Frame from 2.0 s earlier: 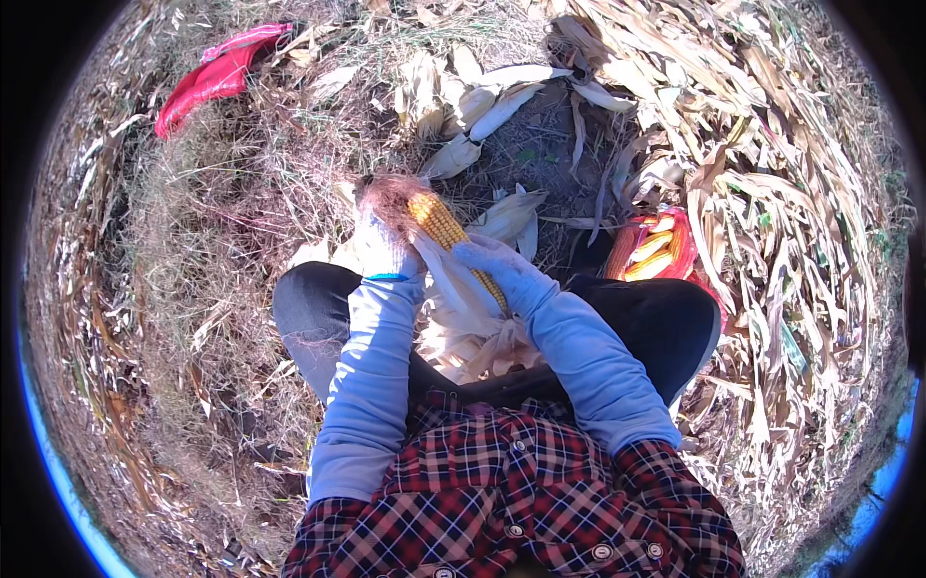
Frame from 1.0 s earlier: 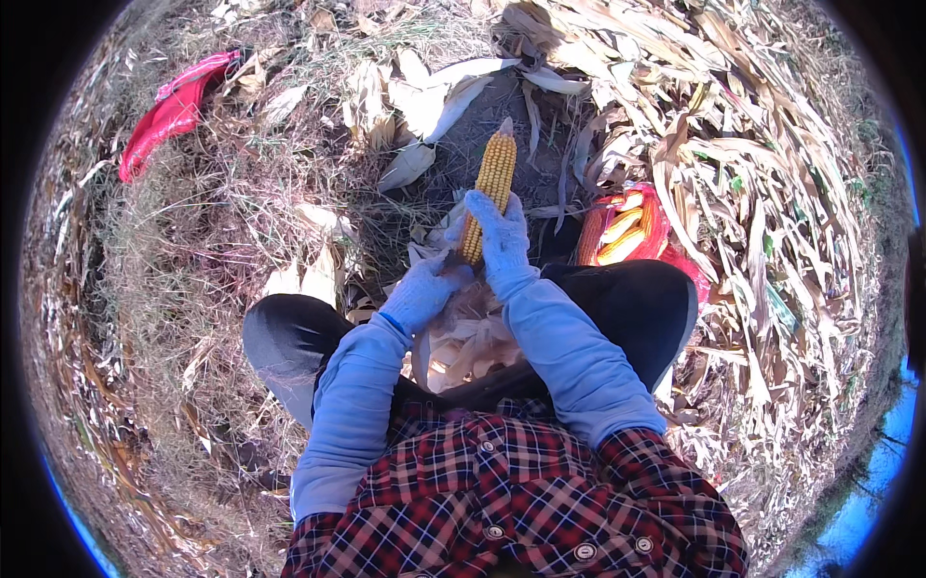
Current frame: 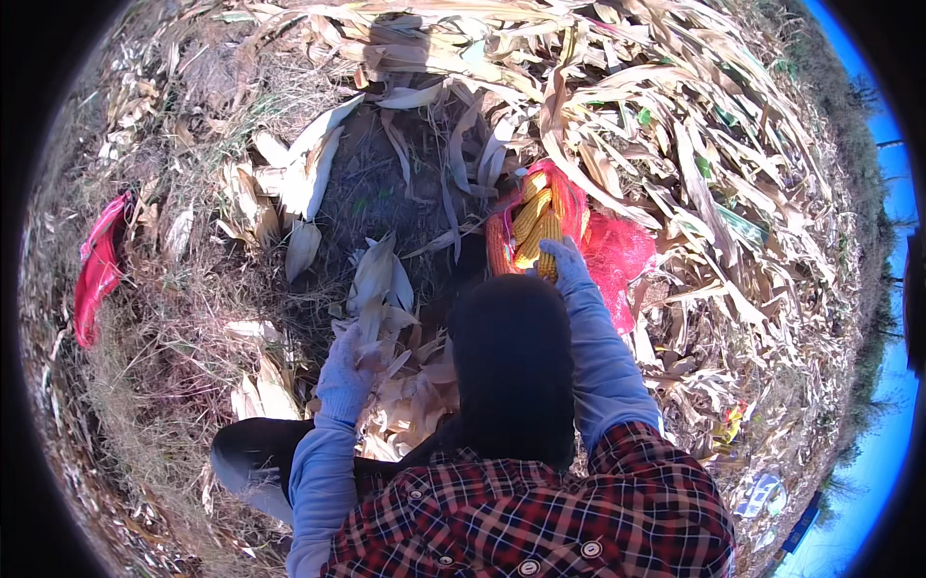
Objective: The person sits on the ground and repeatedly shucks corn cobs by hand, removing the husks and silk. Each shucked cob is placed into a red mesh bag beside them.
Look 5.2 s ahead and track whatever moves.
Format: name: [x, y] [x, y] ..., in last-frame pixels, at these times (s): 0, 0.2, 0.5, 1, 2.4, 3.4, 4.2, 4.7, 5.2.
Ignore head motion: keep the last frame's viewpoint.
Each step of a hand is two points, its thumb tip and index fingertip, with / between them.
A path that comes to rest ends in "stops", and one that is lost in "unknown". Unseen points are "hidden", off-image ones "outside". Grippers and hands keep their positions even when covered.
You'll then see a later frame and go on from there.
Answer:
yellow corn cob: [547, 243] [531, 203] [546, 193] [523, 191] [523, 191] [504, 213] [547, 246] [556, 226] [556, 226]
red mesh bag: [572, 243] [572, 243] [572, 243] [558, 237] [576, 229] [570, 214] [575, 223] [569, 244] [545, 222]
bunch of corn husks: [379, 325] [380, 313] [396, 302] [385, 311] [391, 309] hidden [401, 281] hidden hidden
left hand: [373, 356]/[353, 329] [381, 352]/[364, 324] [386, 351]/[373, 322] [372, 361]/[360, 336] [381, 358]/[368, 331] [476, 226]/[479, 212] [546, 270]/[552, 248] [388, 250]/[387, 235] [316, 221]/[313, 216]
right hand: [544, 240]/[547, 235] [529, 226]/[557, 208] [544, 225]/[569, 215] [581, 212]/[578, 217] [634, 209]/[629, 202] [616, 230]/[619, 221] [614, 248]/[619, 236] [617, 273]/[623, 269] [625, 216]/[658, 201]

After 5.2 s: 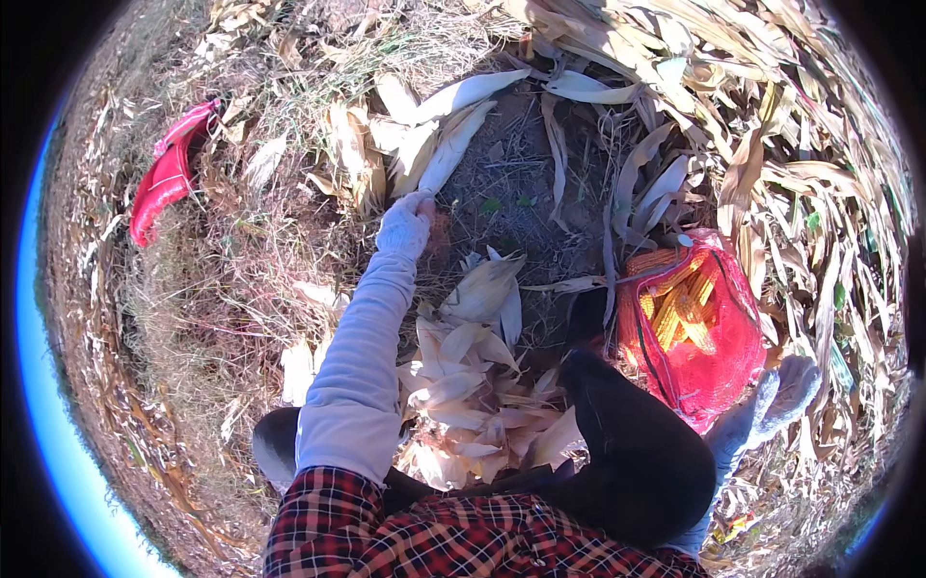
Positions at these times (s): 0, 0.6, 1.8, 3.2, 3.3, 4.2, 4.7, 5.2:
ear of corn: [451, 150] [449, 164] [373, 372] [432, 321] [460, 287] [366, 393] [470, 281] [373, 408]
left hand: [425, 206]/[422, 197] [454, 212]/[433, 202] [347, 341]/[359, 311] [460, 449]/[483, 432] [467, 456]/[489, 435] [315, 359]/[331, 345] [458, 434]/[460, 406] [351, 383]/[358, 351]
right hand: [771, 371]/[802, 364] [732, 360]/[759, 329] [390, 364]/[391, 337] [441, 272]/[418, 269] [479, 235]/[433, 243] [366, 352]/[371, 320] [498, 210]/[404, 238] [383, 341]/[375, 367]

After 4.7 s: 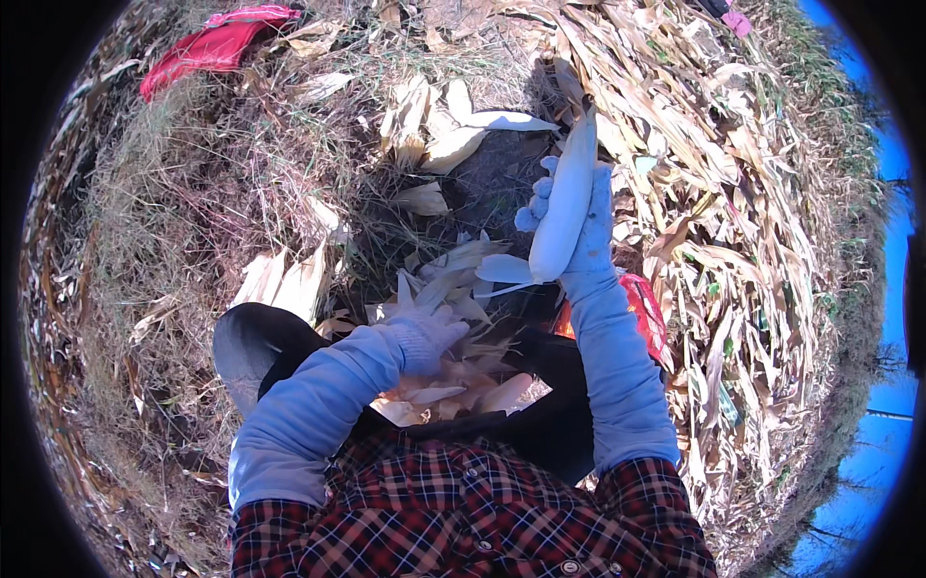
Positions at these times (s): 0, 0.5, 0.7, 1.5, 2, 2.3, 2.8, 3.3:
ear of corn: [564, 202] [466, 262] [460, 256] [451, 240] [469, 233] [500, 232] [475, 241] [457, 257]
bunch of corn husks: hidden hidden hidden hidden [445, 264] [469, 317] [484, 353] [483, 346]
left hand: [459, 347]/[465, 324] [453, 238]/[461, 221] [457, 239]/[451, 221] [420, 211]/[425, 202] [427, 215]/[444, 208] [467, 317]/[484, 320] [451, 231]/[449, 229] [438, 219]/[446, 222]
right hand: [609, 170]/[547, 164] [486, 220]/[442, 250] [484, 222]/[440, 243] [450, 247]/[453, 229] [477, 221]/[457, 212] [514, 198]/[497, 206] [458, 233]/[470, 215] [442, 255]/[442, 230]

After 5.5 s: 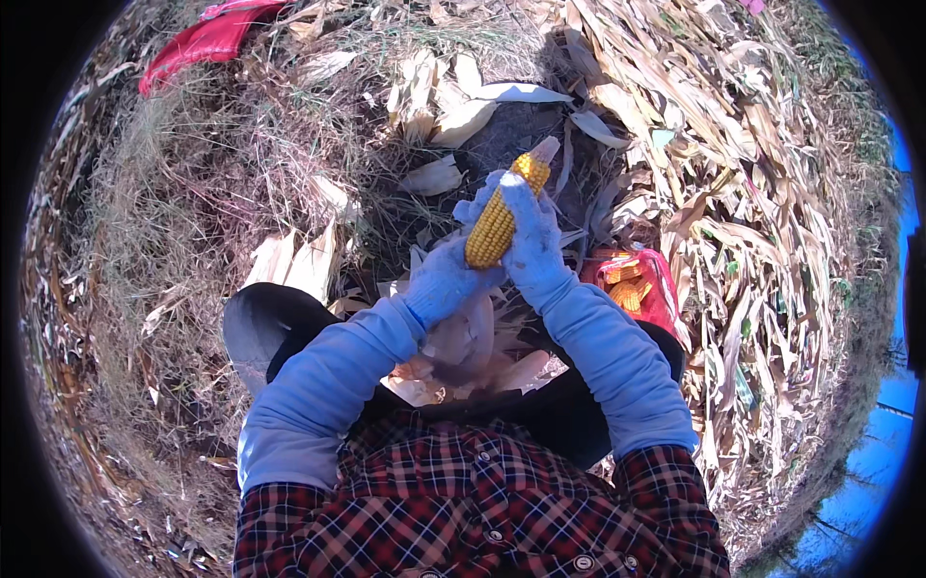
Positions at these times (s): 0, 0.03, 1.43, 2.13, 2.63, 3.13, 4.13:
ear of corn: [506, 210] [508, 210] [629, 315] [626, 293] hidden hidden hidden
unhusked ear of corn: [418, 97] [418, 97] [418, 97] [418, 97] [418, 97] [412, 106] [426, 256]
bunch of corn husks: [460, 321] [460, 321] [456, 305] [450, 293] [425, 320] [425, 320] hidden
left hand: [508, 268]/[502, 242] [507, 271]/[501, 246] [458, 307]/[462, 277] [454, 262]/[454, 246] [453, 173]/[448, 166] [407, 149]/[395, 157] [383, 171]/[404, 158]
right hand: [511, 181]/[501, 180] [513, 179]/[502, 180] [641, 300]/[633, 301] [623, 287]/[625, 277] [576, 336]/[573, 295] [570, 331]/[562, 291] [456, 292]/[437, 259]

